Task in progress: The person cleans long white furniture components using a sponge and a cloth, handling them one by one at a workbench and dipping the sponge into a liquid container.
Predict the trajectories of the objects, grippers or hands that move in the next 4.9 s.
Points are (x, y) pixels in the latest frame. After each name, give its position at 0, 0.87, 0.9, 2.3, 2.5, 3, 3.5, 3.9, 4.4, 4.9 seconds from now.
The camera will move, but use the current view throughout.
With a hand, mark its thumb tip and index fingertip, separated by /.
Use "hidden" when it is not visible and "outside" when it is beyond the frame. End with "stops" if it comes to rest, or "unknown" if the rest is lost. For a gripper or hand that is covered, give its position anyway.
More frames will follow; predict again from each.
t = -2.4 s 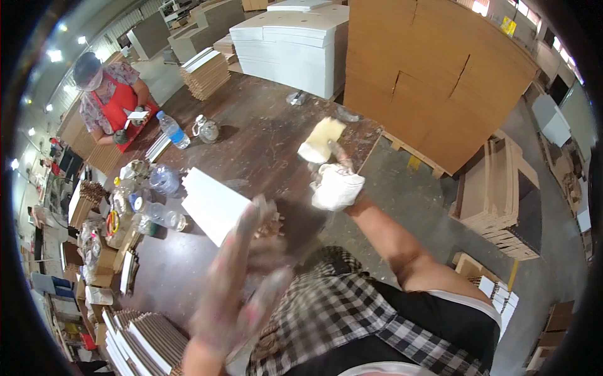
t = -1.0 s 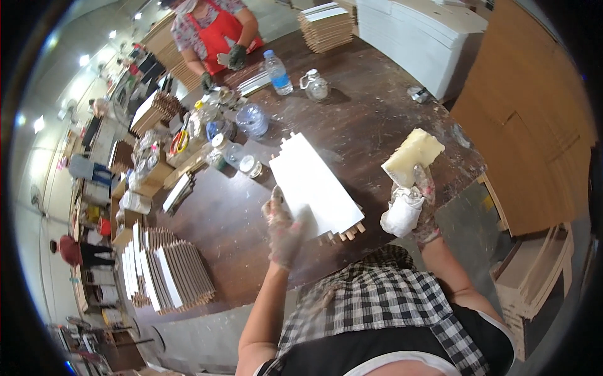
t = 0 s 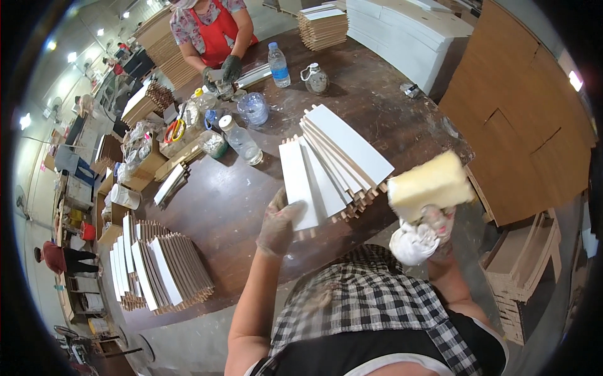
yellow sponge: (429, 186) (263, 227) (259, 219) (203, 125) (177, 183) (239, 179) (264, 207) (244, 270) (222, 175) (262, 214)
white cloth: (414, 243) (288, 263) (285, 257) (228, 176) (209, 224) (260, 238) (289, 254) (269, 289) (256, 214) (282, 257)
white board with dowels: (298, 185) (244, 254) (243, 257) (259, 258) (243, 260) (232, 233) (226, 240) (239, 237) (235, 256) (209, 256)
left hand: (305, 205)/(298, 183) (239, 260)/(240, 240) (237, 263)/(239, 242) (239, 256)/(259, 244) (225, 259)/(248, 247) (206, 240)/(221, 221) (212, 232)/(224, 215) (224, 231)/(241, 222) (224, 259)/(228, 237) (226, 264)/(199, 248)
right hand: (421, 208)/(426, 178) (268, 254)/(256, 217) (263, 248)/(250, 211) (209, 146)/(209, 122) (189, 209)/(181, 175) (248, 205)/(242, 178) (268, 229)/(262, 199) (259, 285)/(239, 259) (224, 195)/(223, 161) (260, 242)/(261, 205)

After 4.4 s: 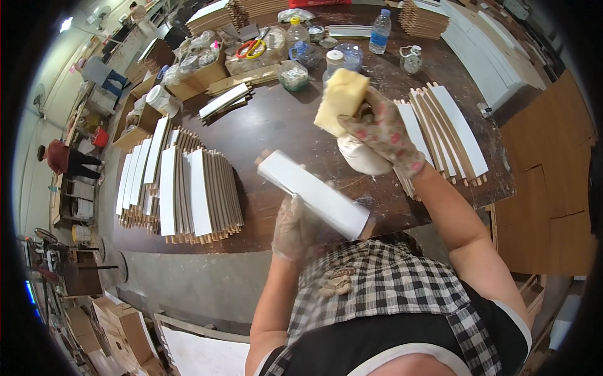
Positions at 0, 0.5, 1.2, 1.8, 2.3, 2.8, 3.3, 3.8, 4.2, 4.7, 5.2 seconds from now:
yellow sponge: (341, 101) (376, 158) (381, 118) (372, 150) (371, 150) (362, 198) (348, 135) (382, 134) (329, 85) (294, 189) (359, 162)
white cloth: (363, 156) (381, 211) (382, 169) (378, 215) (379, 211) (379, 233) (362, 187) (384, 199) (336, 142) (313, 227) (376, 222)
white board with dowels: (314, 195) (295, 183) (320, 194) (343, 201) (350, 194) (315, 190) (312, 209) (293, 169) (339, 198) (308, 159) (257, 181)
left hand: (301, 193)/(310, 171) (315, 199)/(284, 170) (321, 210)/(306, 203) (336, 210)/(335, 189) (343, 202)/(349, 183) (307, 185)/(299, 170) (300, 199)/(296, 174) (274, 160)/(292, 153) (323, 185)/(338, 177) (310, 195)/(310, 173) (283, 180)/(236, 155)
right hand: (339, 122)/(343, 89) (365, 186)/(374, 149) (366, 146)/(377, 117) (388, 169)/(370, 142) (375, 171)/(362, 145) (365, 227)/(354, 183) (344, 154)/(352, 124) (389, 161)/(372, 138) (329, 110)/(343, 82) (294, 212)/(302, 168) (363, 183)/(355, 162)

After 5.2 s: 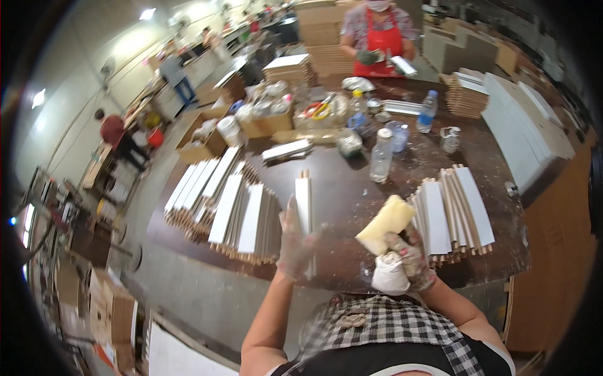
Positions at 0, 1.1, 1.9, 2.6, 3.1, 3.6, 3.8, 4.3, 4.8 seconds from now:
yellow sponge: (385, 224) (422, 227) (479, 246) (421, 251) (381, 191) (370, 251) (378, 262) (385, 251) (368, 261)
white cloth: (390, 274) (404, 261) (464, 273) (421, 283) (383, 233) (372, 282) (382, 286) (388, 280) (371, 279)
white board with dowels: (304, 221) (248, 218) stops
white board with dowels: hidden hidden (421, 200) (367, 227) (334, 250) (328, 234) (334, 231) stops
left hand: (323, 226)/(292, 198) (409, 278)/(395, 229) (419, 226)/(409, 198) (363, 227)/(365, 223) (333, 249)/(333, 230) (325, 229)/(324, 212) (333, 227)/(332, 210) stops
right hand: (386, 241)/(383, 223) (403, 246)/(415, 223) (463, 267)/(486, 237) (415, 276)/(424, 239) (373, 210)/(386, 188) (366, 274)/(367, 241) (373, 277)/(377, 248) (377, 277)/(384, 235) (361, 276)/(368, 245)

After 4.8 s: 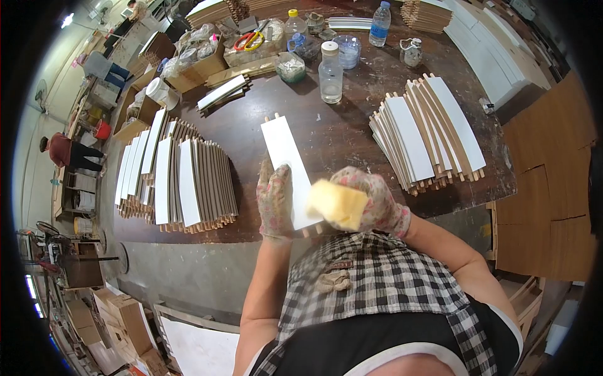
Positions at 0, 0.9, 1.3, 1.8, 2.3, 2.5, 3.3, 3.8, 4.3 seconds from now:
yellow sponge: (336, 204) (301, 176) (321, 46) (313, 156) (314, 122) (332, 74) (343, 113) (331, 153) (336, 191)
white cloth: (345, 227) (316, 215) (329, 103) (327, 213) (348, 167) (355, 132) (351, 178) (357, 190) (361, 220)
white board with dowels: (290, 173) (309, 146) (305, 185) (291, 150) (314, 187) (309, 194) (296, 165) (297, 187) (289, 182)
left hand: (284, 170)/(277, 150) (287, 167)/(315, 149) (286, 179)/(311, 170) (284, 165)/(303, 153) (299, 174)/(316, 165) (298, 185)/(315, 169) (289, 164)/(291, 154) (288, 170)/(281, 150) (278, 165)/(276, 151)
right hand: (332, 223)/(332, 184) (301, 193)/(305, 145) (316, 72)/(332, 41) (307, 188)/(306, 150) (323, 145)/(321, 113) (330, 91)/(330, 70) (346, 126)/(337, 116) (343, 166)/(331, 140) (351, 209)/(334, 174)

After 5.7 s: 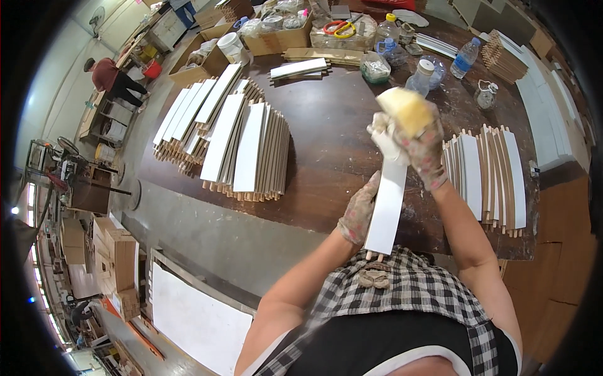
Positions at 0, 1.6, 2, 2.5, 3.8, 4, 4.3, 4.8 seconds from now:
yellow sponge: (405, 110) (419, 180) (421, 150) (397, 202) (386, 105) (366, 185) (438, 154) (421, 161)
white cloth: (387, 139) (408, 229) (410, 193) (399, 241) (378, 144) (364, 219) (419, 208) (409, 213)
white board with dowels: (387, 199) (360, 176) (367, 189) (356, 165) (367, 190) (365, 150) (356, 161) (259, 135)
left hand: (378, 173)/(395, 170) (355, 167)/(354, 151) (366, 176)/(369, 161) (352, 157)/(355, 149) (353, 158)/(372, 162) (354, 159)/(370, 158) (345, 146)/(356, 143) (263, 150)/(241, 124)
right hand: (392, 130)/(412, 99) (411, 202)/(422, 171) (410, 173)/(419, 156) (406, 218)/(397, 188) (383, 124)/(399, 89) (365, 198)/(376, 157) (443, 174)/(430, 160) (420, 187)/(417, 172)

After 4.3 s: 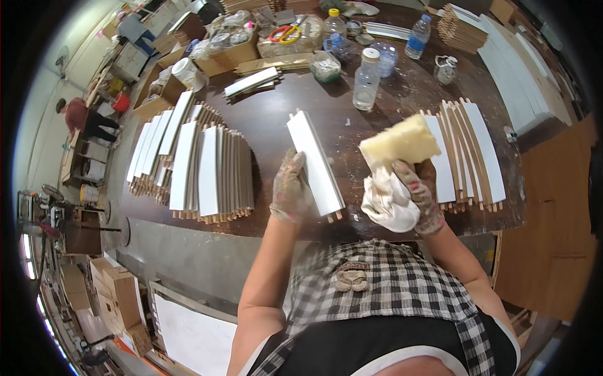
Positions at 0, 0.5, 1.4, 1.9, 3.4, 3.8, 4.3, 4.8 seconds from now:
yellow sponge: (400, 143) (383, 153) (408, 158) (436, 196) (442, 225) (437, 197) (409, 184) (384, 136)
white cloth: (389, 201) (378, 208) (383, 188) (398, 218) (431, 255) (426, 236) (405, 229) (390, 182)
white board with dowels: (316, 164) (217, 155) (207, 172) stops
white board with dowels: hidden hidden hidden hidden (419, 156) (384, 154) (331, 174) (334, 193)
left hand: (301, 152)/(313, 146) (223, 169)/(198, 148) (386, 188)/(376, 171) (387, 181)/(389, 168) (415, 168)/(415, 156) (366, 153)/(392, 163) (330, 180)/(333, 165) (330, 193)/(320, 159)
right hand: (408, 162)/(394, 150) (385, 180)/(380, 165) (392, 181)/(400, 164) (421, 218)/(447, 175) (438, 244)/(448, 213) (423, 219)/(440, 189) (399, 213)/(411, 177) (379, 162)/(388, 129)

